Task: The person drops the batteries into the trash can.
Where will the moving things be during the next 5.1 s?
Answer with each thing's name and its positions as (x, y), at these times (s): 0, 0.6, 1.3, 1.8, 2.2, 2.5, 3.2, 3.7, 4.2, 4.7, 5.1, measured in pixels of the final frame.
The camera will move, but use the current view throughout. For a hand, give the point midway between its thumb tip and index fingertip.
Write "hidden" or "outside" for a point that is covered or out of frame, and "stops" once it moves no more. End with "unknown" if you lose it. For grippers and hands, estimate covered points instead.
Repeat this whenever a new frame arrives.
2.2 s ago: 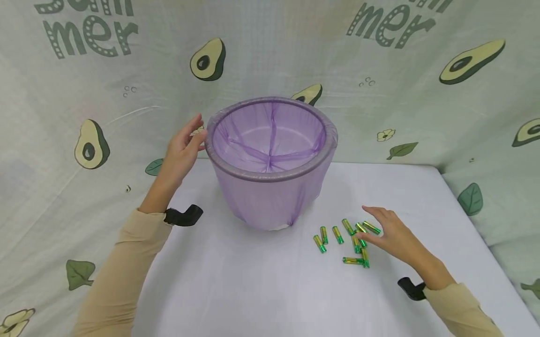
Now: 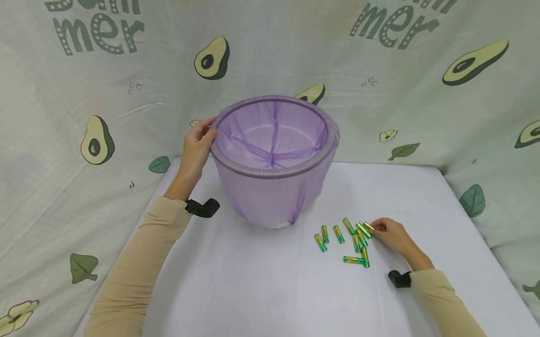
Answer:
green and gold battery: (370, 227) (368, 218) (361, 178) (355, 139) (338, 119) (326, 116) (289, 121) hidden hidden hidden hidden
right hand: (376, 232) (375, 221) (368, 183) (362, 145) (345, 124) (332, 119) (296, 124) (290, 124) (295, 121) (319, 119) (340, 126)

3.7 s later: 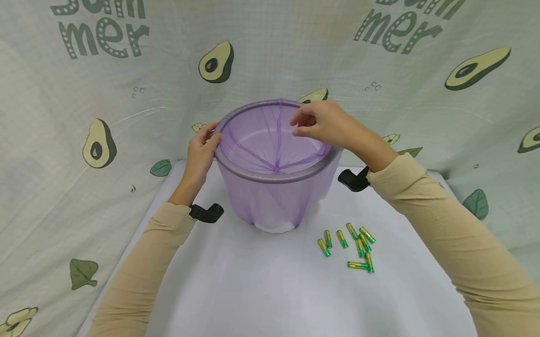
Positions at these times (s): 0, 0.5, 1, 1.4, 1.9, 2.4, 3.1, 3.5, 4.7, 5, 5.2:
right hand: (295, 128) (300, 125) (324, 123) (346, 130) (364, 159) (372, 186) (373, 214) (374, 221) (371, 236) (371, 235) (374, 232)

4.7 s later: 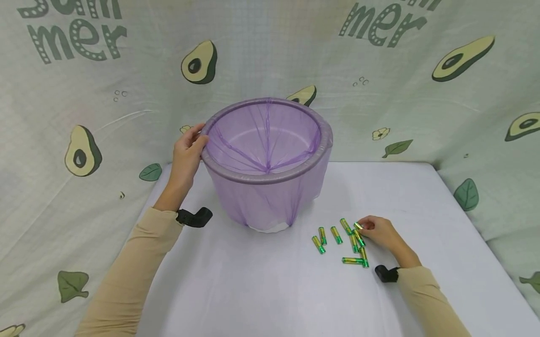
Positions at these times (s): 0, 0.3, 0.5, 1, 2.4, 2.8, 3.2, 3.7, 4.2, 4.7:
green and gold battery: (360, 228) (360, 228) (362, 224) (364, 212) (331, 141) (303, 134) (280, 129) hidden hidden hidden
right hand: (363, 230) (364, 230) (366, 227) (367, 209) (333, 133) (306, 126) (279, 122) (272, 122) (287, 120) (329, 125)

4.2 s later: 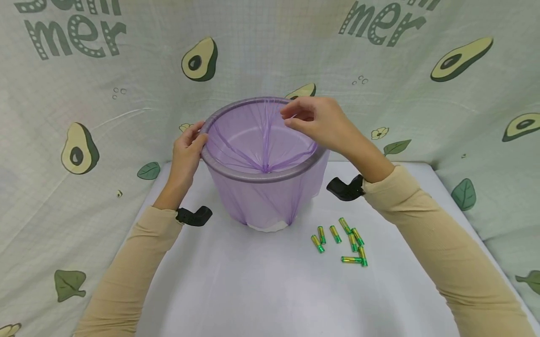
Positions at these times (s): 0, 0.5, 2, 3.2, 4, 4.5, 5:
green and gold battery: (345, 226) (345, 226) (345, 226) (345, 226) (344, 226) (347, 222) (350, 210)
right hand: (286, 117) (329, 123) (363, 210) (346, 226) (348, 226) (351, 224) (354, 211)

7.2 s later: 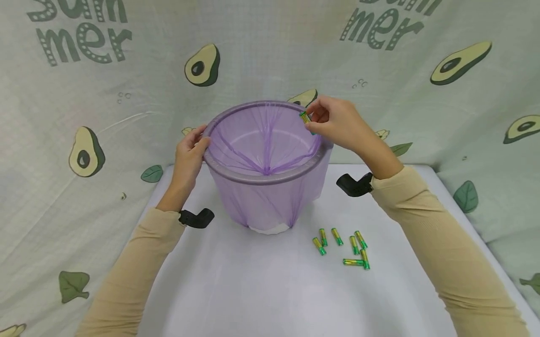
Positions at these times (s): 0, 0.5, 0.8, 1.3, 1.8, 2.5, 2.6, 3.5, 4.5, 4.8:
green and gold battery: (307, 122) (284, 146) (276, 170) stops
right hand: (309, 119) (291, 113) (293, 114) (299, 115) (318, 121) (352, 166) (354, 174) (362, 219) (362, 241) (363, 245)

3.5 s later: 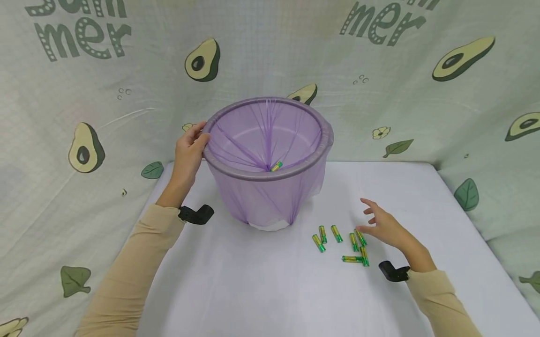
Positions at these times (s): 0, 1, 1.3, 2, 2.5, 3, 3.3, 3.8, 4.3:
green and gold battery: (361, 238) (358, 235) (357, 235) (359, 228) (360, 214) (357, 196) (356, 184) (344, 147) (308, 136)
right hand: (362, 216) (362, 237) (363, 241) (366, 234) (366, 218) (366, 198) (363, 185) (354, 146) (316, 128)

